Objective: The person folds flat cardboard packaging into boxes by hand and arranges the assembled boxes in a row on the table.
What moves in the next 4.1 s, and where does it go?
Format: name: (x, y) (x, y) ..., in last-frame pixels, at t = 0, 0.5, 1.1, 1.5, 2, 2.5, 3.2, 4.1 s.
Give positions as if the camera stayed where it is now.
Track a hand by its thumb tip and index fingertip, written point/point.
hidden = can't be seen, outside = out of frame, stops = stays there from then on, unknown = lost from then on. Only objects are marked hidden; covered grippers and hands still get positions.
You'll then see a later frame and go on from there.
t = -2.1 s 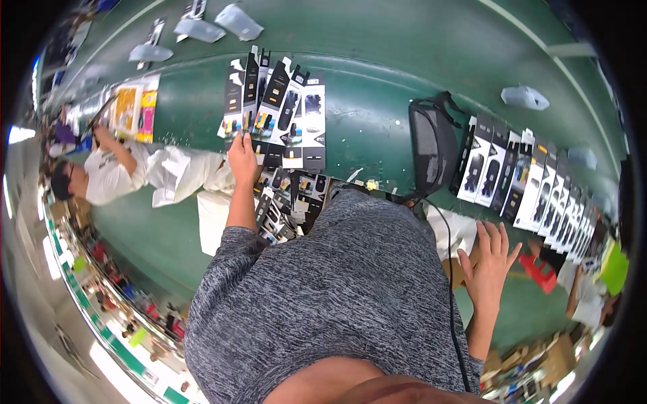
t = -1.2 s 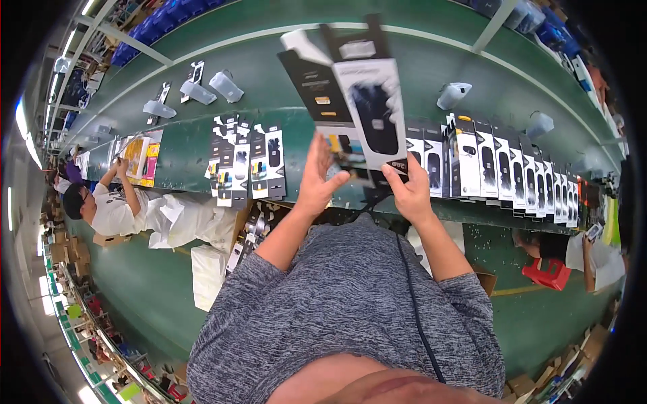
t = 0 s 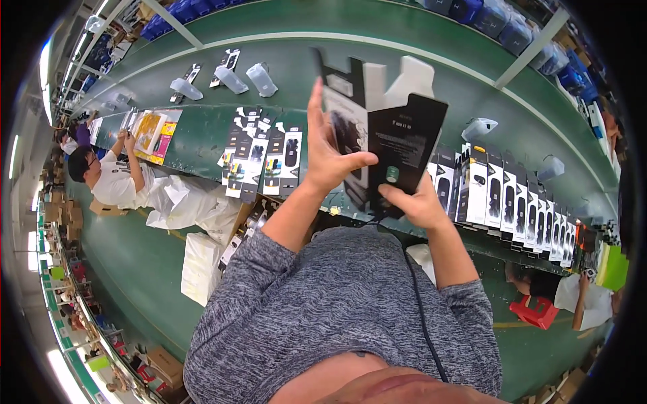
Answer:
black and white cardboard product box: (379, 136) (370, 131) (395, 156) (397, 177) (418, 190) (409, 194) (370, 191) (397, 162)
left hand: (382, 160)/(326, 92) (373, 181)/(308, 93) (387, 182)/(342, 102) (390, 185)/(397, 126) (402, 232)/(423, 180) (389, 284)/(412, 185) (375, 235)/(390, 154) (409, 199)/(439, 208)
right hand: (381, 198)/(387, 137) (365, 198)/(416, 133) (388, 177)/(428, 104) (405, 168)/(407, 110) (434, 216)/(431, 136) (446, 220)/(433, 147) (380, 189)/(382, 164) (413, 242)/(435, 221)

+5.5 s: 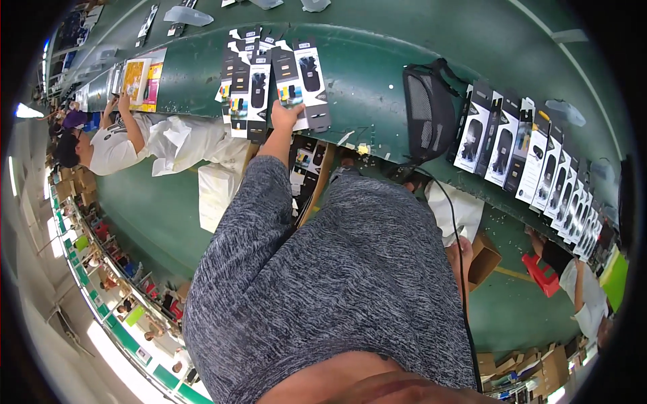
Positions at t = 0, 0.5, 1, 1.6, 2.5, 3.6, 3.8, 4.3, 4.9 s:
black and white cardboard product box: (300, 86) (413, 81) (432, 143) (462, 144) (529, 280) (477, 250) (470, 245) (487, 230) (511, 233)
left hand: (304, 107)/(284, 101) (392, 156)/(396, 120) (397, 241)/(442, 84) (451, 230)/(445, 68) (480, 318)/(538, 291) (451, 265)/(531, 219) (447, 264)/(526, 213) (445, 251)/(517, 195) (465, 247)/(533, 203)
right hand: (455, 243)/(459, 237) (426, 128)/(428, 109) (443, 144)/(494, 84) (435, 202)/(499, 112) (479, 320)/(487, 268) (481, 228)/(491, 173) (474, 223)/(485, 171) (472, 211)/(486, 171) (501, 216)/(512, 189)

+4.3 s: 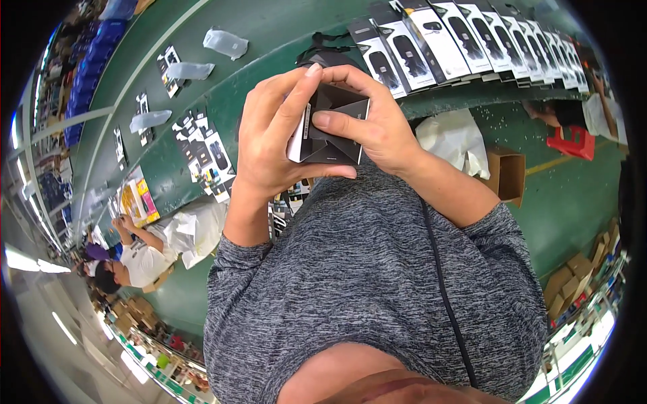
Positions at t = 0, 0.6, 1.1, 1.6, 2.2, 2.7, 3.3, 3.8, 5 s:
black and white cardboard product box: (329, 121) (412, 102) (408, 105) (354, 52) (381, 64) stops
black and white cardboard product box: (170, 71) (170, 71) (170, 71) (170, 71) (170, 71) (170, 71) (197, 52) (172, 130) (228, 130)
black and white cardboard product box: (144, 119) (144, 119) (144, 119) (144, 119) (144, 119) (144, 119) (144, 119) (168, 132) (224, 138)
left hand: (349, 171)/(321, 71) (399, 156)/(409, 60) (400, 158)/(407, 57) (369, 90)/(403, 88) (399, 99)/(380, 66) (215, 87)/(204, 89) (150, 59)/(151, 61) (157, 128)/(159, 132) (241, 151)/(234, 159)
right hand: (316, 120)/(310, 83) (393, 100)/(390, 70) (402, 102)/(386, 69) (418, 145)/(426, 123) (462, 180)/(463, 173) (446, 179)/(442, 176) (422, 153)/(418, 152) (420, 159)/(417, 159) (463, 164)/(459, 161)

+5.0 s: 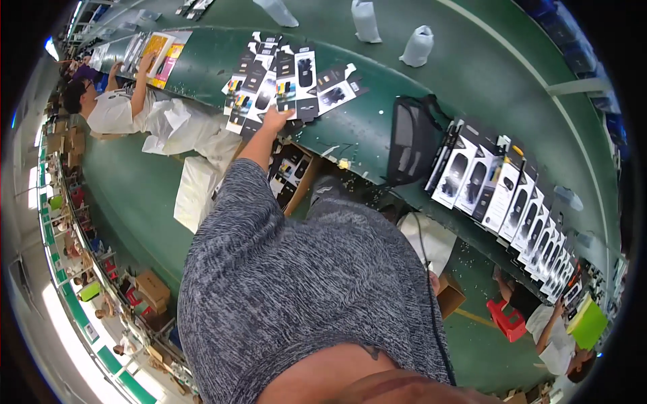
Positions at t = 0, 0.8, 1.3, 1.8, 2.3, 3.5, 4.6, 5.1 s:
black and white cardboard product box: (296, 83) (360, 94) (373, 135) (421, 143) (456, 188) outside (450, 363) (463, 325)
left hand: (292, 110)/(278, 109) (320, 144)/(327, 131) (303, 224)/(433, 97) (378, 206)/(432, 83) (375, 227)/(427, 97) (429, 216)/(461, 52) (399, 258)/(491, 224) (397, 247)/(481, 211)
right hand: (428, 276)/(427, 272) (410, 204)/(428, 187) (389, 158)/(401, 122) (412, 200)/(456, 154) (405, 216)/(462, 182) (461, 257)/(501, 178) (430, 230)/(454, 181) (431, 237)/(450, 180)

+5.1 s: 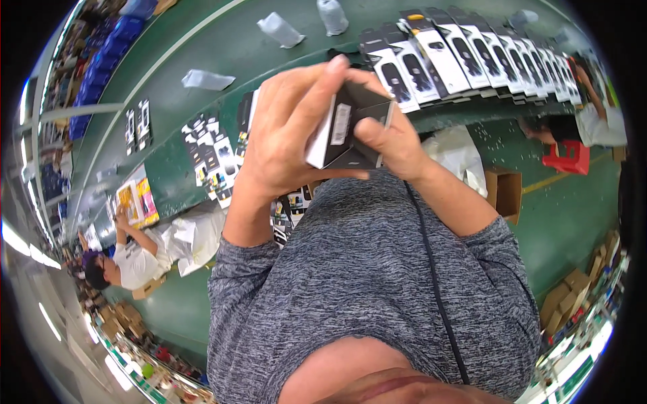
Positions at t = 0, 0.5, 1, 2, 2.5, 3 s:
black and white cardboard product box: (344, 123) (418, 57) (430, 53) (367, 64) stops
black and white cardboard product box: (246, 126) (246, 126) (246, 126) (272, 123) (222, 127) (176, 175)
left hand: (357, 163)/(349, 68) (404, 119)/(432, 82) (410, 98)/(416, 69) (270, 141)/(249, 132) (251, 183)/(238, 151) (197, 208)/(197, 136)
right hand: (354, 125)/(336, 81) (412, 105)/(419, 90) (441, 178)/(444, 168) (450, 205)/(451, 202) (245, 137)/(243, 117) (190, 188)/(159, 160)

